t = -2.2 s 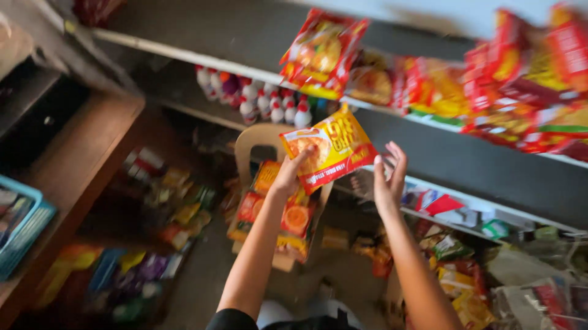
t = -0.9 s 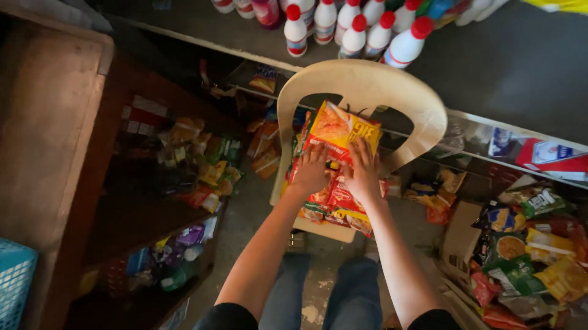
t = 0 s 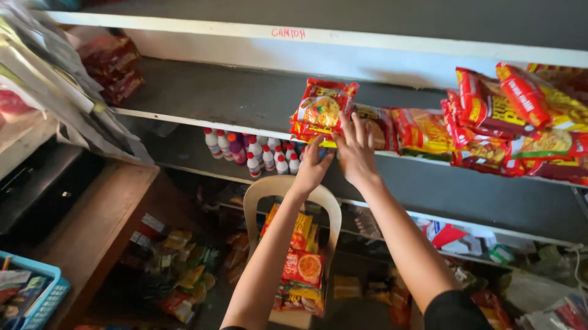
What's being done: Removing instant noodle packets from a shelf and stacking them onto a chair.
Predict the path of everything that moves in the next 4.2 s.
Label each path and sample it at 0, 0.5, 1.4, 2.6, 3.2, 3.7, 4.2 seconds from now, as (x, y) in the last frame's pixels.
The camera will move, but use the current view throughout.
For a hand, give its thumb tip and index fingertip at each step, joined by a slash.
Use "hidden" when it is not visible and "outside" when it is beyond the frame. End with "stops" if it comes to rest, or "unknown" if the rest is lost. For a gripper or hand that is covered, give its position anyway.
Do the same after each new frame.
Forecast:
red Xtra Big noodle packet: (324, 108) (323, 136) (287, 229) (275, 202) stops
red Xtra Big noodle packet: hidden (324, 103) (324, 103) (324, 103) (324, 124) (303, 198) (284, 247)
left hand: (332, 156)/(322, 135) (315, 147)/(307, 139) (275, 233)/(269, 226) (299, 209)/(294, 184) (325, 146)/(325, 142) (290, 209)/(295, 201) (272, 261)/(270, 252)
right hand: (342, 152)/(332, 132) (337, 197)/(325, 174) (301, 234)/(301, 230) (298, 207)/(292, 189) (346, 179)/(336, 151) (343, 198)/(340, 190) (286, 253)/(293, 246)

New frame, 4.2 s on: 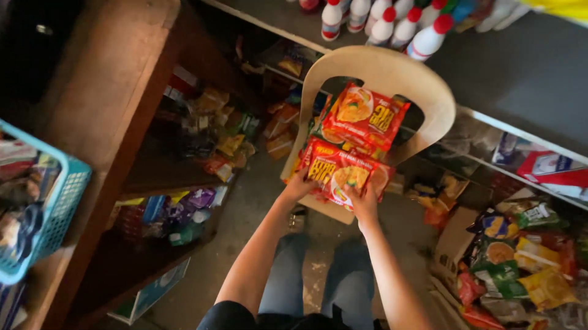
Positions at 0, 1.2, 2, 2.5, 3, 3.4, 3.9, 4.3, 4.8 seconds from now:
red Xtra Big noodle packet: (342, 174) (311, 169) stops
yellow Xtra Big noodle packet: hidden hidden outside (399, 164) (362, 175) (354, 173) (351, 182) stops
maroon Xtra Big noodle packet: outside outside outside outside outside outside outside outside (547, 36)
left hand: (321, 182)/(319, 169) (458, 113)/(477, 51) (495, 29)/(487, 9) (362, 158)/(370, 137) (334, 183)/(331, 155) (330, 201)/(337, 173) (438, 158)/(448, 110) (508, 89)/(508, 36) (493, 58)/(485, 47)
right hand: (346, 185)/(354, 175) (505, 127)/(523, 79) (497, 151)/(501, 118) (413, 164)/(411, 139) (369, 184)/(379, 178) (354, 195)/(362, 176) (465, 165)/(470, 134) outside (519, 156)/(526, 131)

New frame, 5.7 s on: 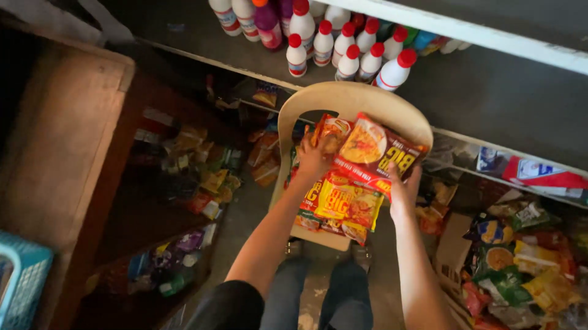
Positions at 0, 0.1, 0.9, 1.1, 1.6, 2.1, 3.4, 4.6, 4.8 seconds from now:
maroon Xtra Big noodle packet: (379, 156) (378, 152) (355, 150) (357, 148) (362, 147) stops
yellow Xtra Big noodle packet: hidden hidden hidden hidden hidden hidden (415, 221) (358, 192) (346, 189)
left hand: (333, 156)/(329, 135) (331, 154)/(315, 128) (339, 169)/(329, 136) (348, 174)/(338, 138) (458, 161)/(478, 111) outside (390, 206)/(388, 195) (325, 207)/(333, 177) (345, 205)/(340, 175)
right hand: (393, 162)/(406, 156) (394, 160)/(408, 154) (359, 164)/(365, 144) (363, 169)/(375, 146) (475, 169)/(502, 139) outside (430, 222)/(432, 198) (340, 201)/(343, 184) (351, 207)/(354, 187)

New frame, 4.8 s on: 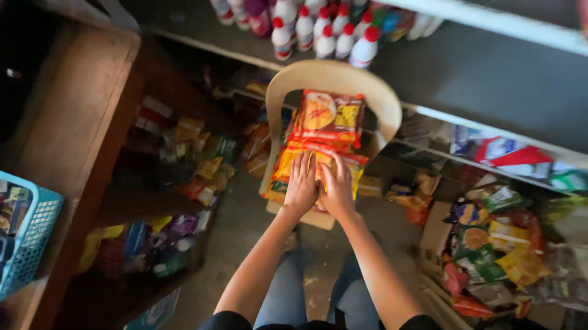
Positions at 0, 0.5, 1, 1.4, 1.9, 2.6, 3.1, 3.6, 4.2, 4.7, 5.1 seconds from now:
yellow Xtra Big noodle packet: (319, 170) (282, 173) (282, 173) (282, 173) (282, 173) (282, 173) (282, 173) hidden hidden hidden hidden
maroon Xtra Big noodle packet: outside outside outside outside (535, 168) (328, 174) (329, 167) (319, 171) (323, 164) (322, 165) (320, 160)
left hand: (317, 182)/(312, 155) (466, 158)/(500, 108) outside outside (487, 171)/(484, 148) (310, 182)/(300, 163) (309, 183)/(314, 157) (294, 175)/(295, 158) (320, 151)/(314, 122) (302, 150)/(287, 136) (294, 162)/(290, 150)
right hand: (320, 181)/(322, 163) (474, 164)/(493, 134) outside outside (572, 172)/(552, 144) (338, 177)/(343, 169) (339, 175)/(355, 161) (331, 186)/(337, 166) (344, 140)/(349, 123) (353, 162)/(365, 154) (331, 174)/(343, 165)

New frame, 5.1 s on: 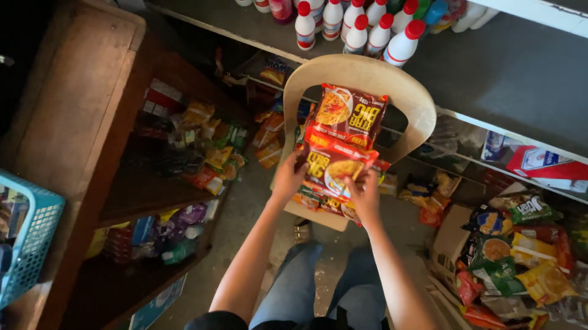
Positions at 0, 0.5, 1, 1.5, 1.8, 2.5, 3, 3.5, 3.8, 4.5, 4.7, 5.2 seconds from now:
maroon Xtra Big noodle packet: (336, 165) (339, 170) (317, 181) stops
small red noodle packet: hidden hidden outside outside outside (386, 160) (359, 99) (370, 135) stops
left hand: (308, 164)/(303, 151) (327, 178)/(309, 145) (587, 173)/outside outside outside (362, 165)/(350, 147) (341, 145)/(339, 111) (378, 131)/(373, 85) (501, 135)/(544, 66) outside outside outside
right hand: (347, 179)/(359, 170) (357, 182)/(380, 164) outside outside outside (391, 165)/(393, 151) (359, 131)/(373, 105) (386, 127)/(409, 95) (521, 134)/(574, 95) outside outside outside

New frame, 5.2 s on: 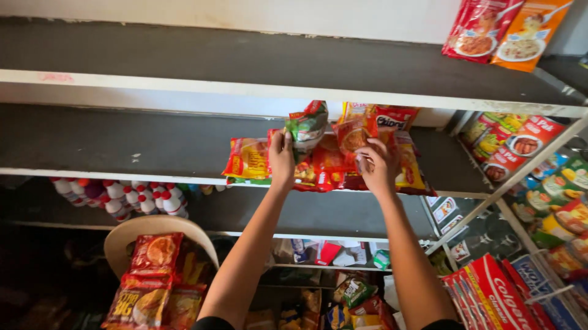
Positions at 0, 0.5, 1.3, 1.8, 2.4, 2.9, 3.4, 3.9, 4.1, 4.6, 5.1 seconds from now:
green Xtra Big noodle packet: (307, 128) (318, 177) (188, 280) (179, 265) (165, 266) stops
small red noodle packet: (289, 142) (289, 142) (289, 142) (289, 142) (289, 142) (289, 142) (287, 172) (212, 254) (205, 244) (190, 218) (166, 217)
left hand: (289, 133)/(293, 135) (293, 181)/(299, 176) (173, 291)/(166, 273) (173, 282)/(165, 262) (238, 210)/(232, 186) (307, 193)/(299, 173) (289, 182)/(287, 172) (210, 261)/(214, 258) (180, 262)/(175, 253) (197, 250)/(188, 226) (201, 218)/(195, 195)
right hand: (361, 158)/(359, 151) (356, 167)/(333, 164) (202, 285)/(208, 272) (200, 276)/(194, 262) (239, 215)/(233, 196) (321, 170)/(316, 152) (316, 217)/(299, 206) (226, 255)/(232, 245) (220, 248)/(234, 239) (198, 238)/(196, 216) (203, 218)/(196, 199)

